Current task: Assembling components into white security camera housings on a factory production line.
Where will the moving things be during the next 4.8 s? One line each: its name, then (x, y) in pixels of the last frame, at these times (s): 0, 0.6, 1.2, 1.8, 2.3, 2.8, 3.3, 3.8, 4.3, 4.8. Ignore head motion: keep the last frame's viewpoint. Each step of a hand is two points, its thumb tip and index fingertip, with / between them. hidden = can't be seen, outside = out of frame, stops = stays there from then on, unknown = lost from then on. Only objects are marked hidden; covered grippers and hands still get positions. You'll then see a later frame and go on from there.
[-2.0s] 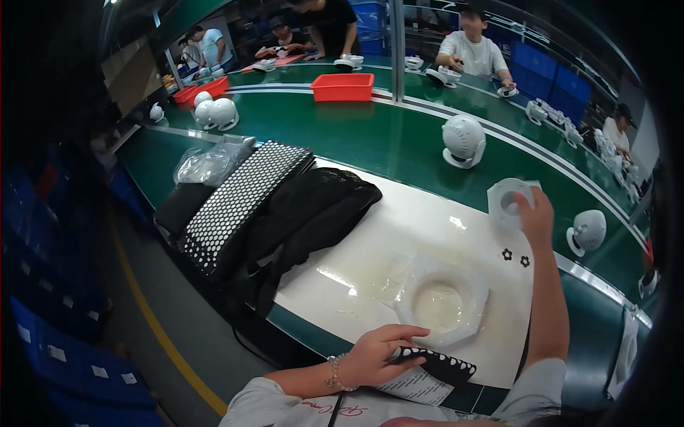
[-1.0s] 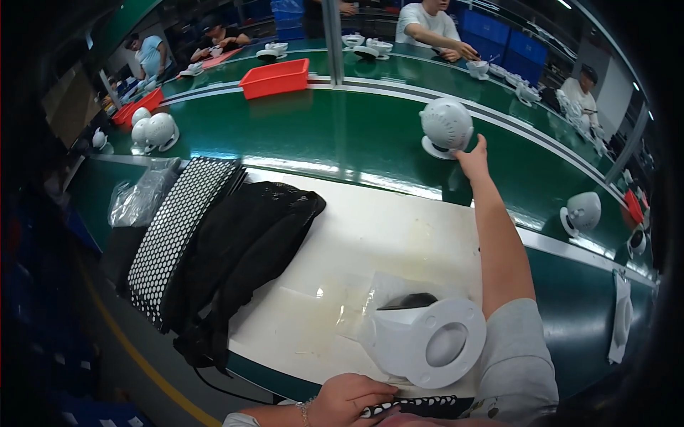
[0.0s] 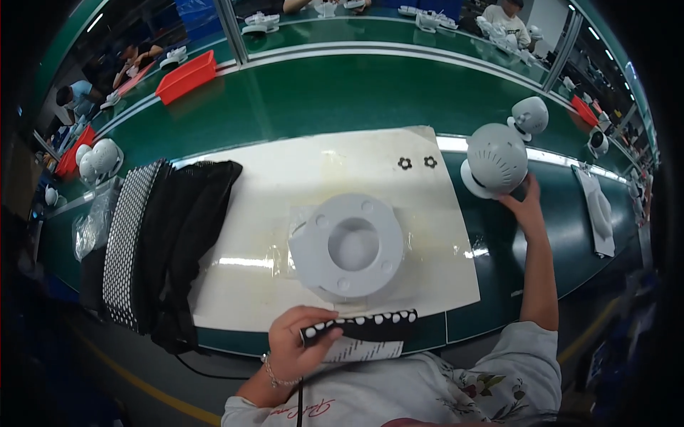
sheet of black adhesive pads: (360, 332) (341, 340) (346, 332) (350, 339) (363, 330) (366, 327) (367, 327) (369, 330) (369, 332) (362, 335)
small black round pad: hidden hidden hidden hidden (370, 171) (359, 173) (331, 176) (329, 228) stops
small black round pad: hidden hidden hidden hidden (391, 123) (378, 113) (351, 155) (305, 160) (354, 283) (353, 288)
left hand: (338, 331)/(333, 316) (325, 343)/(309, 325) (323, 339)/(305, 336) (342, 332)/(324, 336) (343, 323)/(331, 315) (348, 323)/(338, 313) stops
right hand: (502, 196)/(523, 172) (378, 327)/(364, 305) (404, 325)/(414, 322) (388, 322)/(397, 325) (387, 207)/(396, 129) (383, 207)/(381, 118) (372, 228)/(349, 178) (349, 223)/(309, 177) (365, 278)/(365, 271) (366, 305)/(366, 284)

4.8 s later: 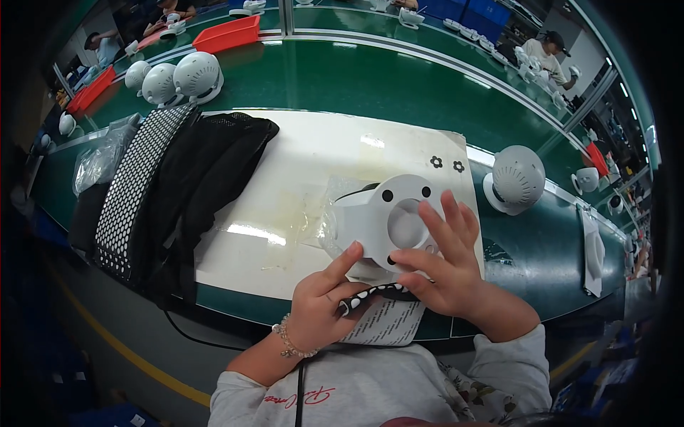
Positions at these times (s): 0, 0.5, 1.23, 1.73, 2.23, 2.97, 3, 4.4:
sheet of black adhesive pads: (383, 312) (380, 313) (390, 303) (371, 306) (371, 303) (363, 306) (364, 307) (313, 300)
white round camera housing: (387, 223) (387, 223) (387, 223) (429, 160) (456, 95) (490, 105) stops
white round camera housing: (516, 179) (516, 179) (516, 179) (516, 179) (516, 179) (527, 189) (523, 193) (344, 229)
small black round pad: (425, 192) (425, 192) (425, 192) (440, 116) hidden hidden hidden hidden
small black round pad: (387, 195) (387, 195) (387, 195) (420, 136) hidden hidden hidden hidden
small black round pad: (391, 259) (388, 257) (388, 257) (457, 183) hidden hidden hidden hidden
left hand: (371, 299)/(366, 288) (372, 302)/(369, 291) (370, 295)/(358, 286) (349, 301)/(345, 287) (349, 298)/(344, 284) (341, 298)/(330, 286) (342, 298)/(333, 285) (284, 298)/(277, 286)
right hand: (400, 278)/(402, 258) (396, 305)/(401, 298) (430, 270)/(437, 244) (473, 153)/(462, 146) (437, 128)/(441, 134) (517, 198)/(528, 192) (521, 194)/(530, 189) (360, 298)/(366, 267)

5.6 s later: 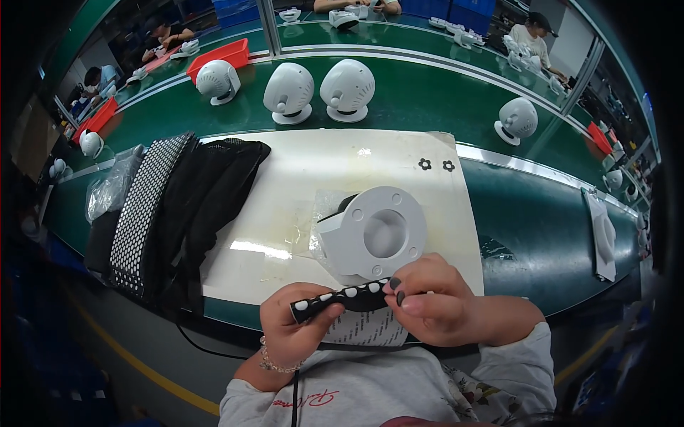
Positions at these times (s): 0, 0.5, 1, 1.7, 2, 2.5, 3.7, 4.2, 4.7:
sheet of black adhesive pads: (357, 307) (365, 306) (357, 308) (344, 312) (335, 312) (315, 311) (287, 309) (265, 312) (243, 300)
white round camera housing: (374, 232) (374, 232) (374, 232) (374, 232) (374, 232) (374, 232) (374, 232) (310, 231) (325, 80)
small black round pad: hidden (385, 200) (370, 202) (339, 197) (325, 194) (325, 194) (325, 194) (241, 188) hidden
small black round pad: hidden (396, 167) (376, 168) (319, 217) (310, 211) (310, 211) (310, 211) (223, 216) hidden
small black round pad: hidden (412, 138) (394, 160) (329, 166) (345, 244) (326, 270) (283, 270) (269, 260) hidden
left hand: (344, 308)/(330, 300) (347, 300)/(332, 296) (337, 302)/(325, 294) (324, 302)/(320, 288) (318, 301)/(312, 287) (303, 299)/(295, 286) (272, 298)/(258, 284) (251, 307)/(240, 293) (231, 294)/(219, 283)
right hand: (394, 296)/(404, 303) (399, 207)/(413, 137) (391, 206)/(387, 161) (332, 222)/(325, 172) (342, 258)/(338, 235) (327, 286)/(331, 267) (311, 262)/(320, 251) (275, 225)/(277, 212) (303, 118)/(307, 114)

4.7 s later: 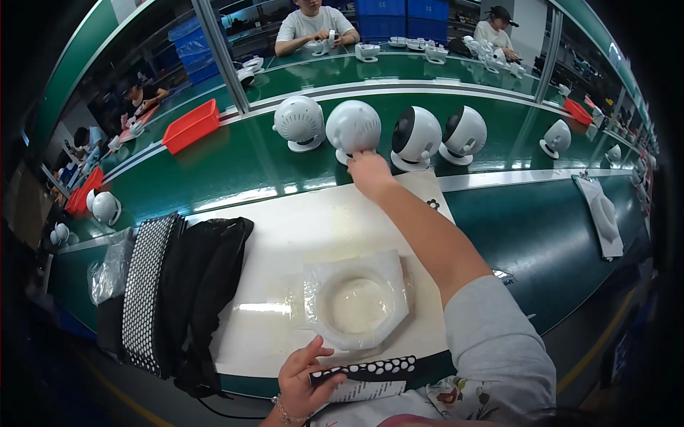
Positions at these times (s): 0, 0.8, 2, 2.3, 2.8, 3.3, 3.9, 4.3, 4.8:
sheet of black adhesive pads: (366, 378) (331, 378) (295, 375) (300, 379) (303, 387) (283, 388) (277, 390) (285, 393) (276, 391)
white round camera housing: (354, 130) (419, 174) stops
white round camera housing: (463, 135) (460, 134) (523, 210) stops
white round camera housing: (416, 138) (412, 136) (472, 205) stops
white round camera housing: (298, 122) (298, 122) (319, 119) (335, 125) (286, 320) (292, 309) stops
left hand: (346, 377)/(328, 369) (313, 377)/(302, 363) (282, 374)/(274, 358) (284, 377)/(277, 362) (275, 375)/(273, 361) (255, 365)/(248, 354) (259, 390)/(252, 375) (273, 389)/(266, 383) (275, 388)/(269, 381)
right hand: (351, 172)/(353, 167) (422, 168)/(425, 161) (295, 154)/(315, 136) (322, 146)/(333, 138) (297, 277)/(302, 270) (294, 395)/(280, 360) (299, 386)/(280, 369) (302, 392)/(292, 379) (295, 388)/(281, 388)

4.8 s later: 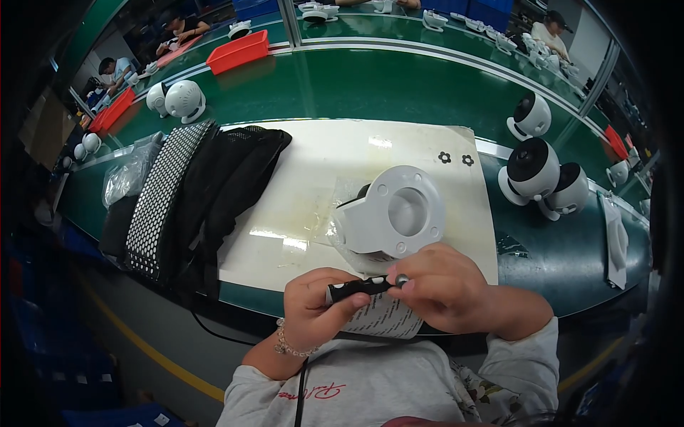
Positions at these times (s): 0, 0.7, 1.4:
sheet of black adhesive pads: (375, 300) (398, 300) (403, 304)
left hand: (368, 299)/(361, 290) (389, 306)/(366, 298) (386, 299)/(356, 297)
right hand: (396, 297)/(406, 285) (417, 275)/(436, 239) (434, 211)/(430, 164)

